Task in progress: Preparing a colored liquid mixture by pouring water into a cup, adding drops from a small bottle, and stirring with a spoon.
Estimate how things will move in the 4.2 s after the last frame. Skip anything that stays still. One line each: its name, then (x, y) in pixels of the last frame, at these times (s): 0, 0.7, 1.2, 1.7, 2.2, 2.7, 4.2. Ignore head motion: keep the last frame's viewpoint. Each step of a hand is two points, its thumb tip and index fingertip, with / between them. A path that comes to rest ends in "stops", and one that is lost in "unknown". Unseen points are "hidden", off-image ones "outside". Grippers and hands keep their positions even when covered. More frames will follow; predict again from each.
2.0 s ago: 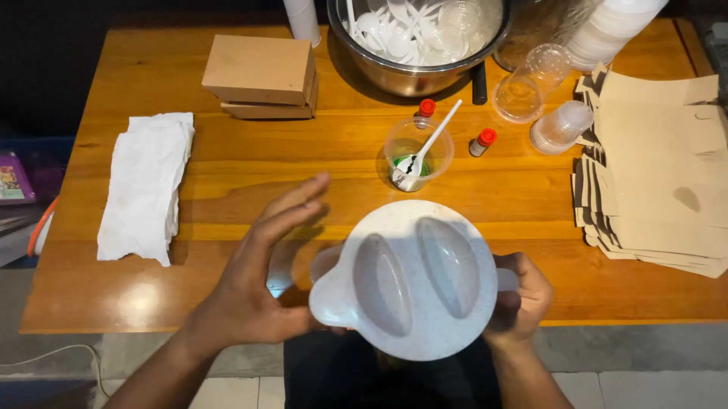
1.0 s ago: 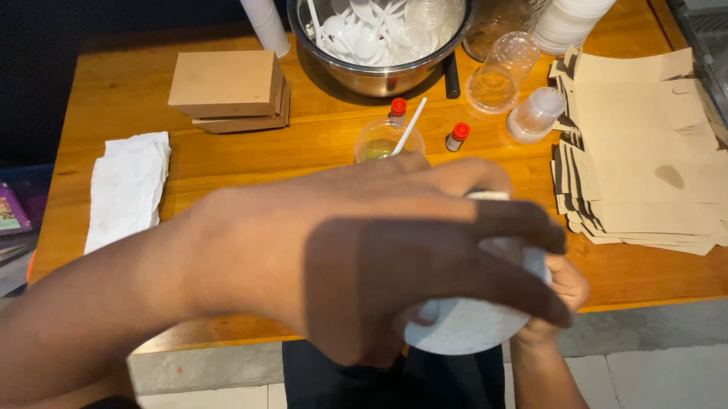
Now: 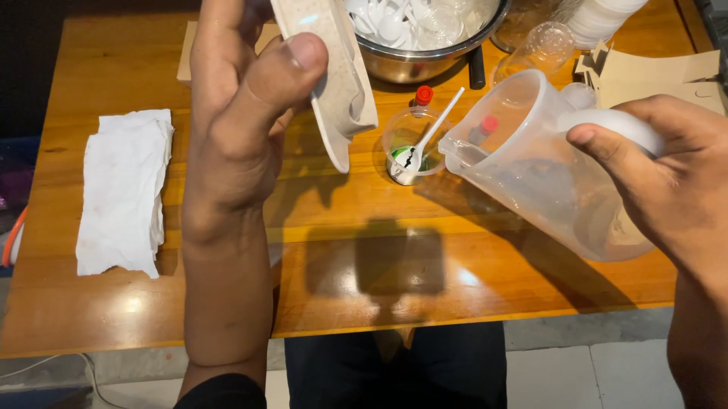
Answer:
translucent plastic pitcher: (552, 170) (553, 163) (547, 162) (548, 163) (549, 162) (556, 162) (477, 220)
white pitcher lid: (330, 68) (312, 73) (303, 77) (299, 78) (291, 81) (333, 75) (446, 184)
left hand: (305, 53)/outside (291, 56)/outside (284, 56)/outside (280, 57)/(270, 8) (273, 58)/(263, 3) (327, 90)/outside (421, 267)/(545, 146)
right hand: (576, 124)/(597, 135) (560, 110)/(590, 122) (549, 106)/(581, 113) (544, 107)/(579, 112) (543, 105)/(584, 114) (555, 105)/(590, 114) (580, 171)/(570, 195)

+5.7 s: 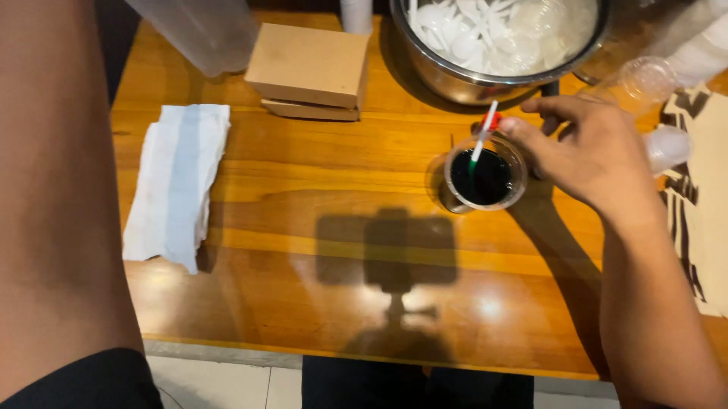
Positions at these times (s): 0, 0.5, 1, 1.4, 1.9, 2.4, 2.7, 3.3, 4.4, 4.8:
white plastic spoon: (481, 139) (514, 141) (546, 168) (525, 178) (510, 156) (508, 164) (498, 166) (510, 165) (533, 163) (517, 161)
right hand: (507, 123)/(525, 112) (509, 129)/(511, 121) (551, 131)/(548, 122) (512, 155)/(507, 148) (507, 137)/(503, 128) (499, 141)/(494, 134) (495, 144)/(490, 136) (499, 142)/(495, 137) (553, 137)/(545, 138) (513, 149)/(502, 141)

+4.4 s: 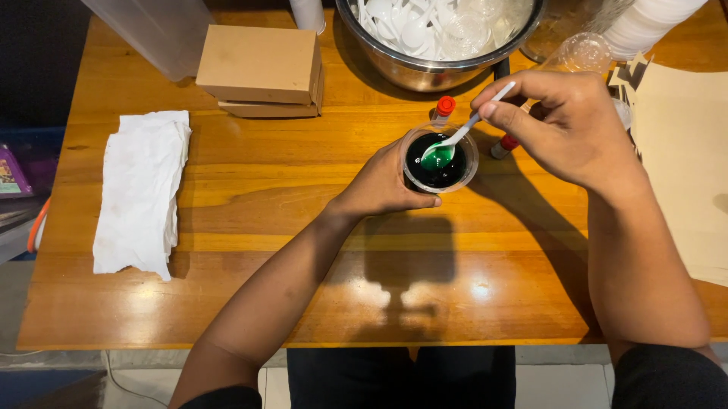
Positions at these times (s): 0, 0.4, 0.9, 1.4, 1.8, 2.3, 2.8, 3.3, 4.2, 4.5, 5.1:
white plastic spoon: (463, 131) (452, 131) (449, 140) (438, 145) (435, 141) (445, 133) (449, 135) (471, 118) (440, 147) (447, 146) (442, 136)
left hand: (442, 202)/(444, 129) (439, 201)/(441, 130) (419, 193)/(442, 125) (407, 189)/(441, 129) (436, 203)/(441, 138) (438, 202)/(442, 141) (420, 185)/(441, 126) (436, 201)/(442, 129) stops
right hand: (484, 106)/(479, 108) (453, 122)/(443, 115) (446, 128)/(438, 123) (435, 133)/(425, 126) (434, 132)/(427, 125) (440, 125)/(431, 118) (450, 113)/(441, 105) (494, 85)/(498, 72) (437, 142)/(430, 131) (441, 140)/(433, 130) (439, 127)/(430, 118)

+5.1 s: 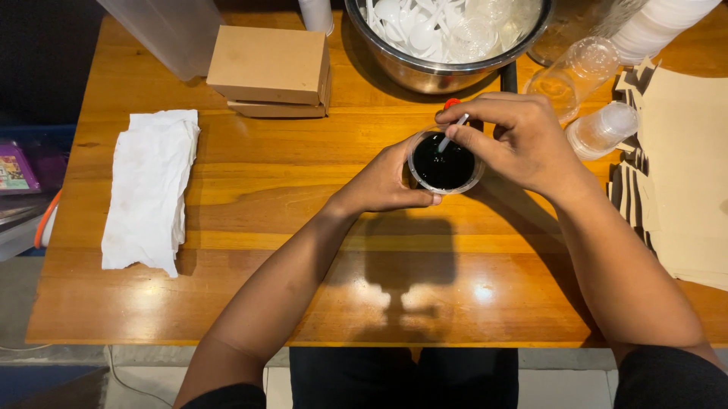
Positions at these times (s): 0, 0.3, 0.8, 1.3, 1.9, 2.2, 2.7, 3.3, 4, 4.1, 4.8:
white plastic spoon: (449, 136) (445, 143) (458, 136) (450, 142) (466, 131) (473, 122) (469, 129) (429, 163) stops
small red-capped dye bottle: (450, 107) (450, 107) (450, 107) (450, 107) (450, 107) (450, 107) (450, 107) (450, 107) (493, 95) (506, 92) (509, 133)
left hand: (441, 200)/(451, 139) (440, 200)/(450, 140) (443, 199)/(452, 139) (442, 200)/(453, 138) (444, 201)/(452, 131) (444, 201)/(452, 131) (445, 201)/(455, 133) (432, 194)/(453, 129) (354, 155)/(385, 128) (358, 142)/(388, 121) (500, 124)/(503, 118)
right hand: (448, 128)/(439, 119) (445, 131)/(434, 123) (452, 128)/(443, 122) (451, 130)/(441, 121) (489, 92)/(483, 82) (504, 79)/(500, 71) (462, 122)/(460, 109) (478, 116)/(475, 91) (496, 101)/(494, 77) (513, 92)/(500, 61) (496, 147)/(503, 96)

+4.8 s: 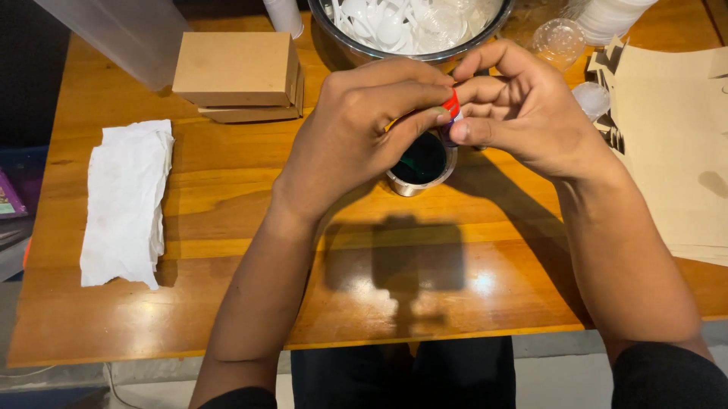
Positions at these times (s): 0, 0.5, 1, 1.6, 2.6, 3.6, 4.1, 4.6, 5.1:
white plastic spoon: (388, 155) (388, 155) (388, 155) (383, 160) (391, 116) stops
small red-capped dye bottle: (452, 116) (445, 107) (449, 110) (448, 106) (442, 112) (418, 127) (418, 128) (419, 129) (436, 113)
left hand: (449, 109)/(451, 102) (435, 89)/(447, 81) (374, 121)/(403, 66) (366, 156)/(391, 155) (361, 72)/(363, 68) stops
right hand: (457, 134)/(459, 81) (440, 132)/(448, 96) (446, 140)/(452, 90) (446, 134)/(449, 92) (426, 127)/(436, 96) (422, 127)/(421, 114) (425, 127)/(421, 115) (430, 125)/(422, 116) (428, 135)/(435, 94)

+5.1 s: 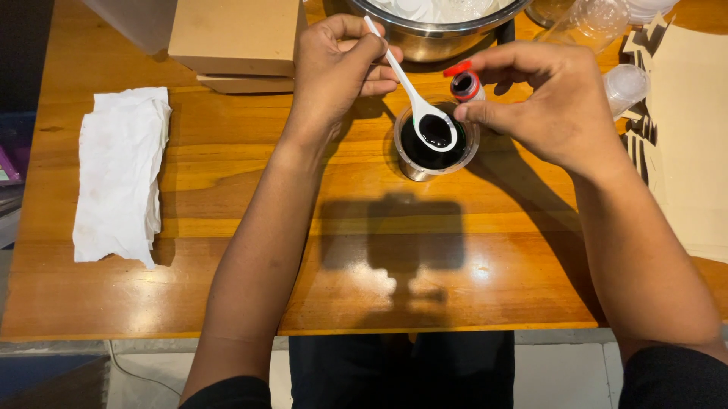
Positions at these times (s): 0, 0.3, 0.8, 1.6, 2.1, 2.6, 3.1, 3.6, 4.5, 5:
small red-capped dye bottle: (468, 89) (479, 77) (494, 60) (520, 67) (522, 65) (524, 65) (508, 64) (485, 71) (471, 86) (502, 73)
left hand: (383, 41)/(383, 37) (383, 40)/(384, 38) (382, 41)/(382, 36) (382, 43)/(382, 37) (382, 46)/(383, 40) (392, 42)/(395, 34) (419, 57)/(406, 73) (435, 79)/(431, 50) (461, 53)/(465, 56) (470, 107)/(518, 28)
right hand: (452, 115)/(464, 68) (464, 101)/(473, 43) (475, 82)/(488, 24) (542, 13)/(511, 33) (545, 8)/(512, 30) (551, 5)/(513, 29) (509, 84)/(491, 19) (476, 89)/(498, 10) (465, 106)/(512, 46) (493, 82)/(552, 17)

